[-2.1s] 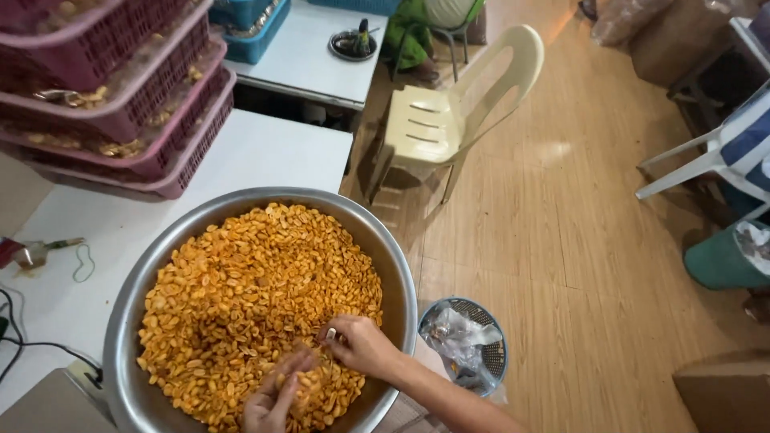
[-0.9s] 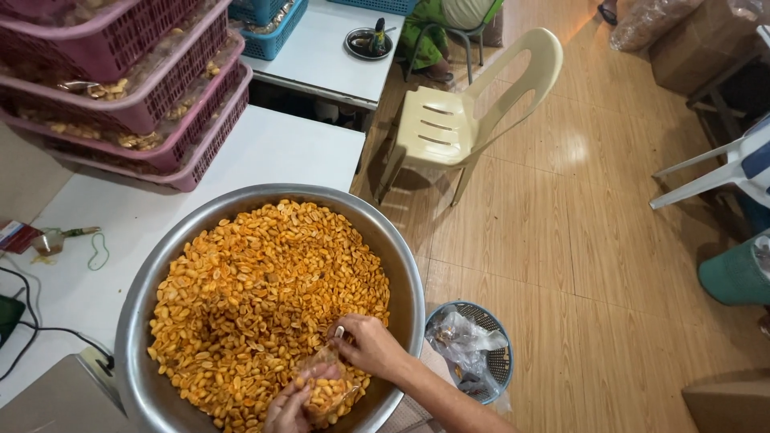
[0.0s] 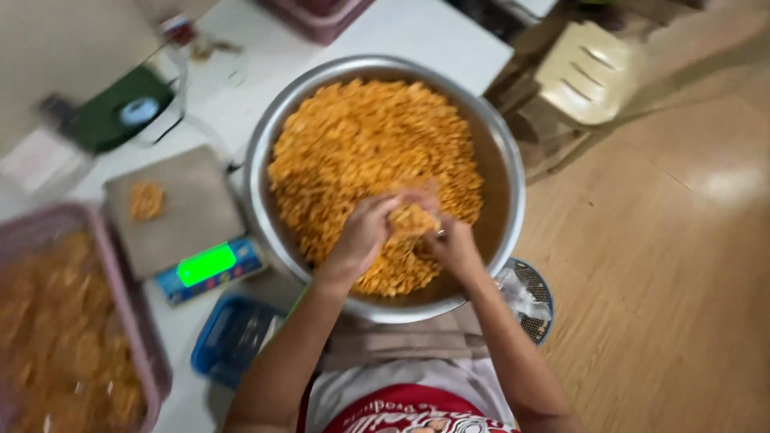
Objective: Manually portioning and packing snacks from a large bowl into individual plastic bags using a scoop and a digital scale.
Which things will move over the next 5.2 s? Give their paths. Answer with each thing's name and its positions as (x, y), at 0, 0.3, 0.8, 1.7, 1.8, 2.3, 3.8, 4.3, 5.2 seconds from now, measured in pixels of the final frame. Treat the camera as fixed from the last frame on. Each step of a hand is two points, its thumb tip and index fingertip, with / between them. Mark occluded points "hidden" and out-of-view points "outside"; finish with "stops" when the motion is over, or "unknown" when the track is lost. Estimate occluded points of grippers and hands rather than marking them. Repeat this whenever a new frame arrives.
white plastic soup spoon: (438, 232) (428, 233) (412, 235) (451, 172) (454, 169) (438, 169) (734, 321) (422, 202) (371, 219)
small clear snack bag: (411, 216) (417, 221) (221, 302) hidden hidden hidden hidden hidden hidden
small clear snack bag: hidden hidden hidden hidden hidden (245, 332) (281, 300) (294, 298) (356, 237)
left hand: (411, 190)/(420, 196) (394, 206)/(417, 203) (226, 322)/(233, 305) (275, 340)/(251, 333) (279, 342)/(260, 339) (242, 337)/(253, 331) (281, 301)/(281, 284) (292, 291)/(296, 310) (359, 258)/(349, 238)
right hand: (418, 236)/(427, 232) (420, 235)/(431, 232) (419, 232)/(417, 228) (459, 158)/(459, 172) (465, 156)/(463, 164) (447, 162)/(443, 161) (755, 318)/(752, 316) (426, 197)/(420, 192) (375, 216)/(369, 211)

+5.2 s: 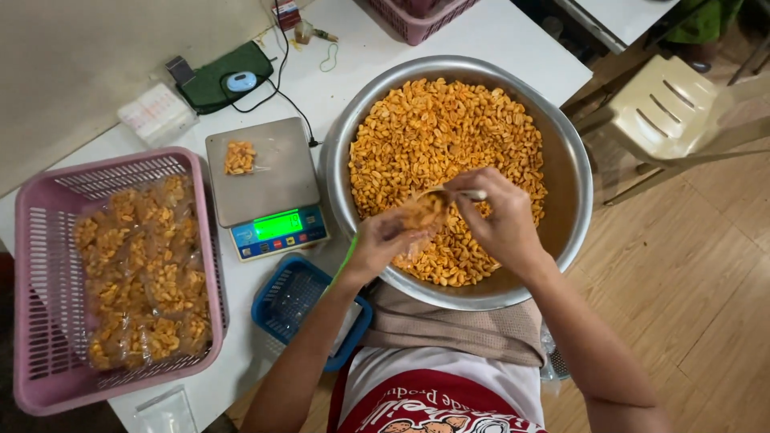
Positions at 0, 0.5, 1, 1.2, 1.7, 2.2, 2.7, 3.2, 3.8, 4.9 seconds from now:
white plastic soup spoon: (451, 196) (500, 172) (473, 212) (459, 221) (479, 208) (451, 215) (471, 190) (479, 185) (447, 219) (441, 205)
small clear snack bag: (242, 158) (242, 158) (242, 158) (224, 162) (171, 306) hidden hidden hidden hidden hidden
small clear snack bag: (420, 219) (420, 217) (286, 145) (286, 144) (286, 144) (286, 144) (286, 144) (286, 144) (286, 144) hidden
small clear snack bag: hidden hidden hidden hidden hidden (298, 288) (405, 237) (431, 225) (235, 158) (234, 158)
left hand: (426, 235)/(419, 216) (417, 213)/(421, 212) (265, 176)/(261, 150) (218, 167)/(223, 167) (222, 298)/(193, 285) (302, 287)/(307, 286) (410, 243)/(404, 237) (435, 228)/(436, 213) (272, 163)/(275, 152) (311, 300)/(311, 303)
right hand: (455, 193)/(450, 188) (512, 164)/(511, 160) (483, 202)/(479, 199) (468, 211)/(466, 208) (486, 194)/(490, 198) (444, 226)/(444, 223) (474, 188)/(474, 180) (488, 180)/(486, 177) (454, 212)/(450, 208) (439, 207)/(434, 209)

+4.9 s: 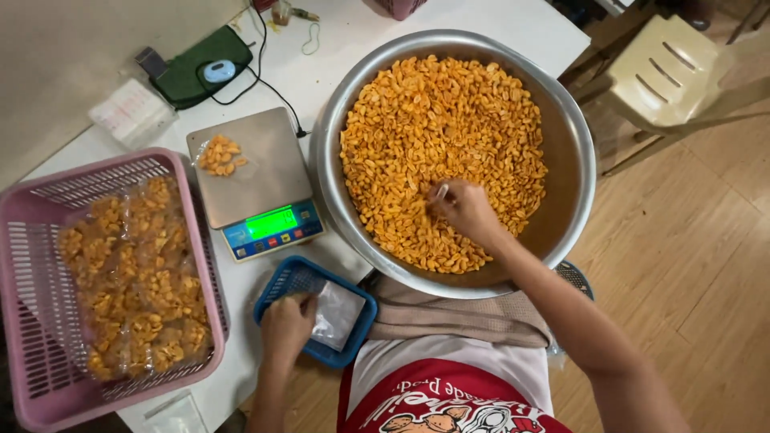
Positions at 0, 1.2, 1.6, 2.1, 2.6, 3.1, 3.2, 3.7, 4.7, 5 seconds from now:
white plastic soup spoon: (439, 195) (469, 182) (451, 212) (452, 212) (466, 213) (492, 185) (475, 188) (468, 220) (492, 181) (482, 196)
small clear snack bag: (220, 155) (220, 155) (220, 155) (211, 146) (145, 187) hidden hidden hidden hidden hidden
small clear snack bag: (315, 306) (391, 182) (269, 147) stops
small clear snack bag: hidden hidden hidden hidden hidden hidden hidden (342, 274) (437, 222) (300, 157)
left hand: (312, 300)/(312, 302) (381, 179)/(385, 183) (258, 172)/(255, 155) (198, 182)/(193, 158) (84, 184)/(85, 180) (298, 276)/(280, 276) (330, 295)/(311, 299) (351, 273)/(352, 270) (443, 231)/(439, 213) (305, 153)/(302, 153)
right hand: (437, 197)/(432, 199) (474, 183)/(468, 179) (456, 206)/(449, 202) (459, 205)/(452, 201) (473, 204)/(470, 200) (491, 178)/(494, 177) (475, 192)/(473, 189) (466, 219)/(467, 212) (504, 171)/(507, 167) (492, 188)/(491, 184)

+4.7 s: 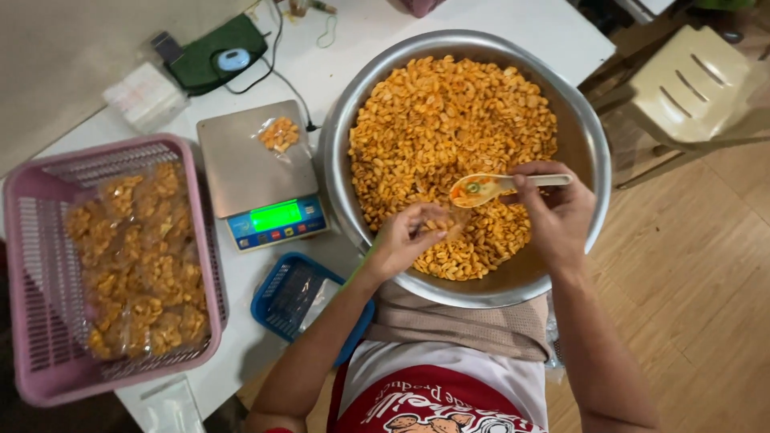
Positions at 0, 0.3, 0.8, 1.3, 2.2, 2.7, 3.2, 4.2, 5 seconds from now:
white plastic soup spoon: (502, 185) (490, 200) (452, 211) (449, 218) (490, 183) (480, 187) (445, 206) (477, 180) (442, 219)
small clear snack bag: (279, 135) (279, 135) (279, 135) (373, 201) (358, 240) hidden hidden hidden hidden
small clear snack bag: (443, 224) (308, 148) (219, 147) (223, 149) (223, 149) (223, 149) (223, 149) (223, 149) (245, 169)
small clear snack bag: hidden hidden hidden hidden hidden hidden (307, 282) (411, 197) (280, 132)
left hand: (448, 233)/(446, 214) (314, 144)/(311, 144) (264, 135)/(263, 133) (383, 230)/(369, 188) (330, 247)/(346, 233) (255, 289)/(228, 288) (306, 277)/(311, 275) (407, 190)/(410, 192) (231, 162)/(237, 162)
right hand: (515, 177)/(518, 172) (501, 193)/(501, 188) (461, 204)/(456, 198) (456, 211)/(454, 207) (503, 176)/(504, 170) (489, 171)/(488, 177) (439, 210)/(439, 205) (485, 186)/(478, 180) (448, 216)/(444, 211)

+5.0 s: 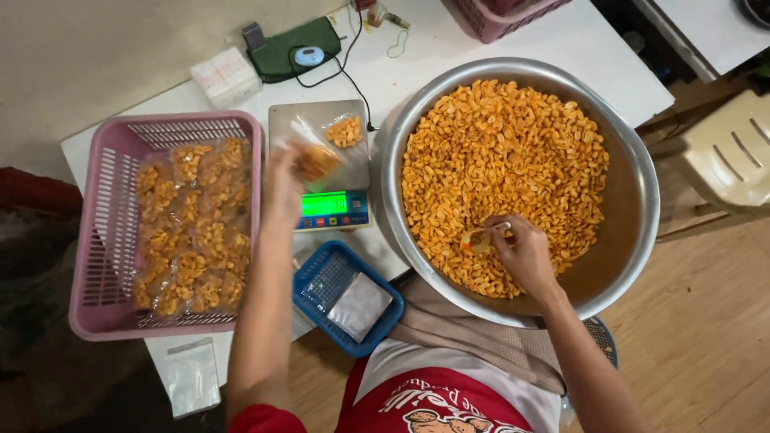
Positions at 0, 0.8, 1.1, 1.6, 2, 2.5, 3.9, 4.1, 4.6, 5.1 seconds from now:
white plastic soup spoon: (485, 236) (504, 223) (504, 223) (491, 232) (498, 182) (431, 212) (551, 201) (555, 202) (543, 223) (508, 226)
small clear snack bag: (313, 156) (490, 270) (493, 269) (373, 238) hidden hidden hidden hidden hidden hidden
small clear snack bag: hidden hidden hidden hidden hidden (350, 280) (491, 232) (496, 230) (327, 130) (295, 130)
left hand: (301, 148)/(306, 149) (482, 255)/(502, 251) (481, 265)/(503, 247) (397, 247)/(418, 236) (272, 266)/(257, 240) (355, 289)/(347, 289) (495, 245)/(499, 223) (497, 244)/(502, 221) (338, 129)/(339, 129) (329, 132)/(330, 124)
right hand: (492, 234)/(488, 229) (494, 233)/(491, 222) (492, 229)/(491, 222) (496, 226)/(495, 222) (496, 172)/(497, 182) (437, 203)/(428, 205) (564, 197)/(564, 190) (573, 197)/(573, 190) (554, 216)/(556, 216) (523, 221)/(520, 220)

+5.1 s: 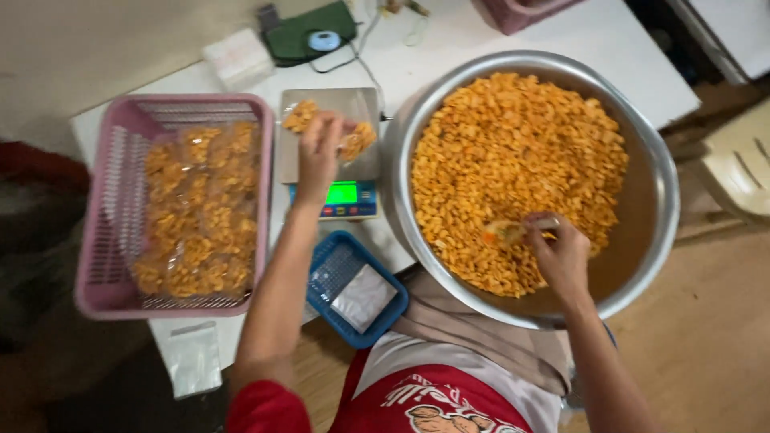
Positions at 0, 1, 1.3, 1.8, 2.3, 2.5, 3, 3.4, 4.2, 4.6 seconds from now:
white plastic soup spoon: (517, 229) (539, 223) (543, 203) (505, 233) (540, 217) (511, 215) (547, 226) (517, 236) (538, 223) (557, 214)
small clear snack bag: (355, 141) (159, 271) (157, 281) stops
small clear snack bag: (300, 117) (300, 117) (300, 117) (300, 117) (300, 117) (300, 117) (300, 117) (298, 114) (454, 254) (476, 244)
small clear snack bag: hidden hidden hidden (352, 269) (471, 243) (489, 233) (427, 149) (363, 131) stops
left hand: (339, 124)/(341, 117) (171, 271)/(162, 272) (320, 263)/(298, 248) (355, 265)/(363, 260) (474, 250)/(476, 232) (490, 246)/(486, 219) (418, 146)/(425, 152) (301, 122)/(299, 122) (462, 287)/(468, 240) (479, 265)/(480, 228)
right hand: (533, 224)/(530, 223) (555, 221)/(550, 218) (541, 198)/(542, 196) (500, 236)/(498, 230) (550, 215)/(552, 210) (523, 235)/(518, 228) (559, 226)/(554, 220) (527, 237)/(525, 230) (550, 216)/(550, 211) (569, 205)/(569, 201)

